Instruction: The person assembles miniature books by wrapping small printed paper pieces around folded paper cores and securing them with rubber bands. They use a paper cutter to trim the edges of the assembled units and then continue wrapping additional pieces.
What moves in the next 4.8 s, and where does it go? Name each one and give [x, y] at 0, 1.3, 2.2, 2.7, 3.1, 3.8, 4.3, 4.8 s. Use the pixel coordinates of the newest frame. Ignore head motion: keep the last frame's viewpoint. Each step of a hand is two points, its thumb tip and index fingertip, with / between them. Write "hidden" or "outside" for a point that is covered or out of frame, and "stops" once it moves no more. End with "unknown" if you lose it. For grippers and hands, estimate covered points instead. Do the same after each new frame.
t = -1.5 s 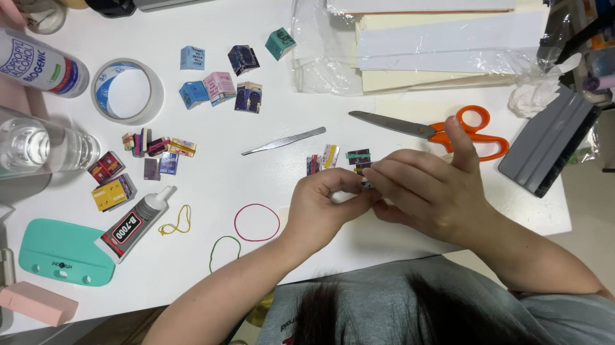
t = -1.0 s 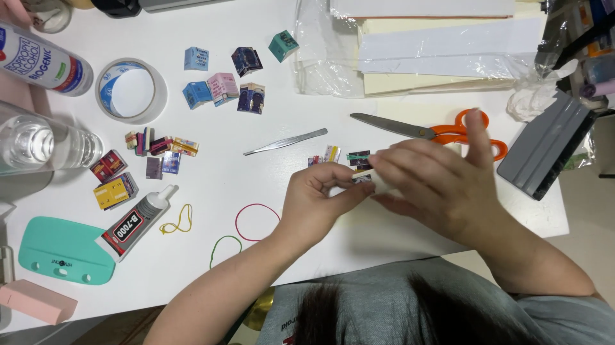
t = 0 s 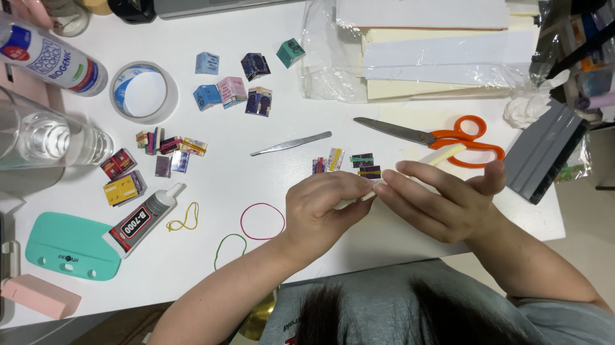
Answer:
cream paper strip stack with black-and-white printed mini cover: [408, 173] outside [280, 133] [358, 218] [353, 184] [332, 188] [352, 208] [350, 197]
green rubber band: [230, 251] [230, 251] [431, 132] [384, 220] [380, 166] [374, 148] [402, 164] [389, 165]
left hand: [369, 192]/[366, 192] [16, 191]/outside [238, 162]/[225, 167] [361, 223]/[357, 182] [354, 191]/[320, 155] [342, 176]/[337, 184] [364, 181]/[357, 180] [356, 171]/[351, 171]
right hand: [398, 193]/[378, 182] [239, 263]/[235, 255] [435, 132]/[427, 85] [381, 231]/[367, 205] [373, 178]/[371, 142] [361, 176]/[389, 90] [384, 208]/[379, 123] [371, 187]/[376, 121]

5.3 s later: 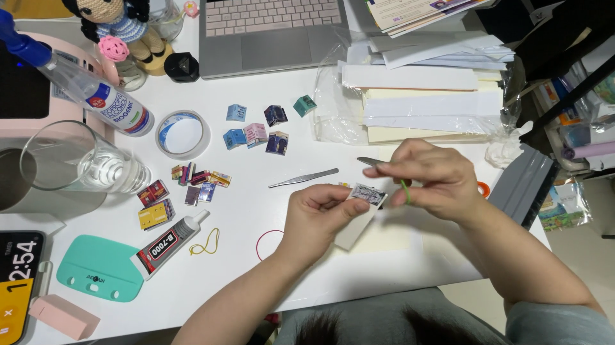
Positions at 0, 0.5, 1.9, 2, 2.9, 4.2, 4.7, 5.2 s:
cream paper strip stack with black-and-white printed mini cover: [357, 218] [359, 192] [349, 197] [350, 199] [356, 215] [383, 223] [387, 226] [386, 229]
green rubber band: [406, 192] [386, 193] [388, 192] [390, 189] [382, 191] [389, 217] [376, 220] [377, 222]
left hand: [366, 203]/[358, 197] [363, 201]/[359, 190] [359, 194]/[360, 194] [362, 198]/[362, 197] [367, 205]/[364, 212] [381, 223]/[384, 216] [377, 227]/[375, 226] [389, 231]/[377, 225]
right hand: [387, 204]/[379, 172] [373, 187]/[368, 188] [392, 213]/[404, 170] [394, 211]/[400, 176] [391, 220]/[382, 180] [397, 233]/[390, 198] [397, 241]/[385, 200] [390, 231]/[378, 200]

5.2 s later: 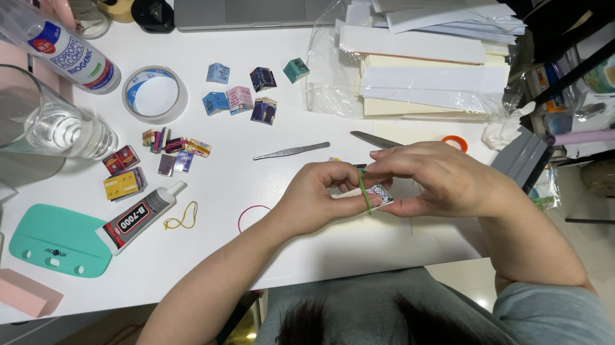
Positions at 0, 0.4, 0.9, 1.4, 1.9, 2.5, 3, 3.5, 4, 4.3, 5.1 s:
cream paper strip stack with black-and-white printed mini cover: [373, 199] [371, 201] [373, 200] [372, 202] [372, 205] [370, 198] [355, 196] [354, 191] [362, 190] [363, 191] [355, 212]
green rubber band: [364, 191] [364, 192] [365, 193] [362, 189] [364, 197] [364, 193] [361, 192] [366, 196] [397, 152] [399, 176] [370, 187]
left hand: [375, 201]/[363, 195] [377, 201]/[369, 191] [372, 201]/[366, 197] [379, 205]/[378, 181] [377, 208]/[378, 193] [373, 198]/[362, 206] [360, 195]/[370, 194] [365, 196]/[365, 195] [368, 195]/[368, 188] [366, 195]/[367, 189] [373, 202]/[371, 202]
right hand: [377, 201]/[368, 167] [375, 201]/[365, 168] [379, 201]/[371, 168] [380, 203]/[370, 174] [380, 208]/[368, 181] [381, 208]/[377, 175] [391, 223]/[362, 186] [378, 197]/[366, 195] [412, 159]/[403, 159] [407, 176]/[388, 157] [386, 211]/[361, 163]

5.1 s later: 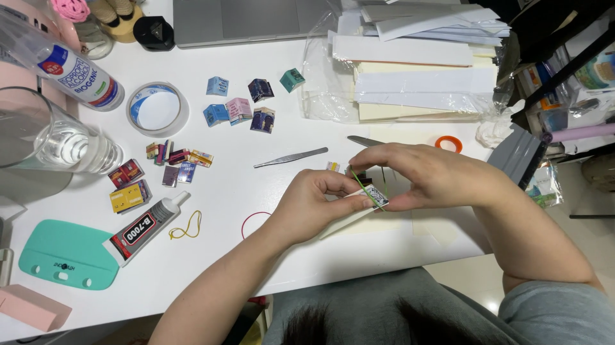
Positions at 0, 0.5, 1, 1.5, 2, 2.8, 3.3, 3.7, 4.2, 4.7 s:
cream paper strip stack with black-and-white printed mini cover: [354, 213] [357, 210] [366, 212] [345, 207] [356, 199] [354, 215] [359, 220] [358, 219] [358, 215] [367, 226]
green rubber band: [367, 188] [357, 184] [364, 185] [371, 176] [359, 167] [371, 187] [385, 189] [381, 187] [374, 183] [386, 195]
left hand: [371, 201]/[369, 202] [369, 204]/[368, 200] [379, 219]/[377, 212] [361, 188]/[359, 182] [372, 200]/[372, 197] [367, 195]/[362, 195] [376, 203]/[373, 198] [376, 199]/[372, 197] [374, 198]/[371, 194] [383, 214]/[379, 199]
right hand: [384, 210]/[357, 165] [367, 203]/[348, 156] [340, 150]/[347, 124] [385, 215]/[379, 123] [350, 156]/[340, 92] [384, 217]/[368, 105] [400, 216]/[375, 119] [397, 214]/[366, 118] [392, 212]/[365, 128] [413, 223]/[379, 198]

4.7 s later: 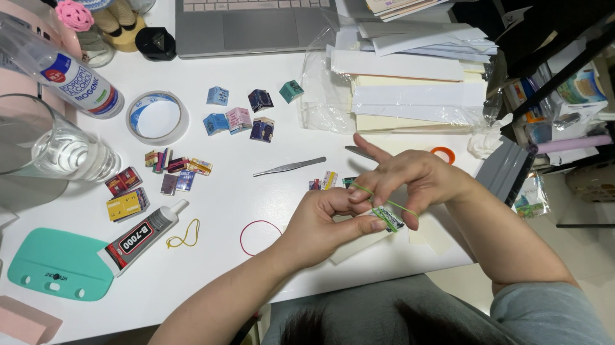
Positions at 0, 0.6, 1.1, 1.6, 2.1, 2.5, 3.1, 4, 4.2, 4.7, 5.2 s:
cream paper strip stack with black-and-white printed mini cover: [367, 236] [363, 208] [353, 186] [362, 182] [363, 185] [365, 186] [356, 189] [354, 211] [354, 213] [348, 214] [352, 202]
green rubber band: [386, 206] [382, 162] [363, 181] [379, 177] [382, 183] [374, 178] [369, 183] [364, 195] [363, 196] [358, 196] [371, 203]
left hand: [383, 224]/[378, 210] [375, 211]/[375, 206] [360, 192]/[360, 189] [358, 194]/[360, 181] [354, 196]/[359, 187] [357, 197]/[361, 189] [359, 196]/[358, 187] [361, 200]/[361, 197] [362, 202]/[362, 197] [362, 195]/[362, 189] [354, 195]/[357, 188]
right hand: [412, 233]/[379, 208] [375, 177]/[370, 158] [372, 191]/[365, 187] [378, 178]/[374, 180] [379, 182]/[377, 181] [375, 185]/[374, 186] [368, 188]/[368, 190] [379, 213]/[355, 166] [375, 214]/[352, 163] [375, 196]/[383, 196] [372, 229]/[378, 197]

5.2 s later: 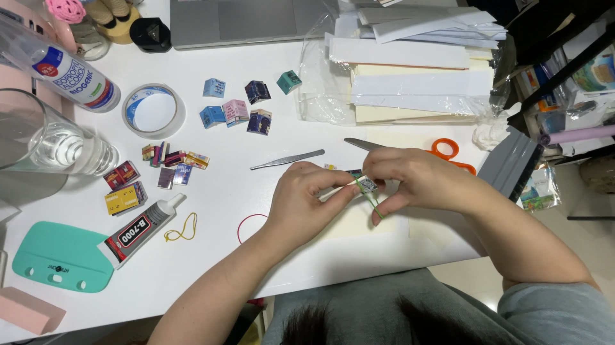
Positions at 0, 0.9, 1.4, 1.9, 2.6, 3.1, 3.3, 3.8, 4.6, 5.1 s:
cream paper strip stack with black-and-white printed mini cover: [350, 196] [364, 222] [360, 192] [361, 205] [372, 212] [362, 196] [359, 209] [378, 218] [364, 196] [372, 211]
green rubber band: [370, 196] [372, 195] [365, 189] [363, 182] [380, 194] [382, 179] [387, 182] [392, 201] [365, 190] [373, 186]
left hand: [352, 188]/[356, 182] [372, 227]/[374, 220] [360, 191]/[359, 198] [365, 205]/[370, 202] [373, 210]/[375, 203] [360, 196]/[362, 190] [366, 197]/[368, 191] [373, 222]/[374, 211] [364, 200]/[368, 208] [375, 207]/[372, 210]
right hand: [371, 223]/[378, 190] [367, 163]/[345, 175] [368, 210]/[352, 178] [344, 166]/[347, 160] [392, 193]/[365, 170] [382, 195]/[368, 157] [394, 217]/[367, 159] [434, 235]/[360, 185] [366, 205]/[347, 177] [357, 157]/[353, 158]

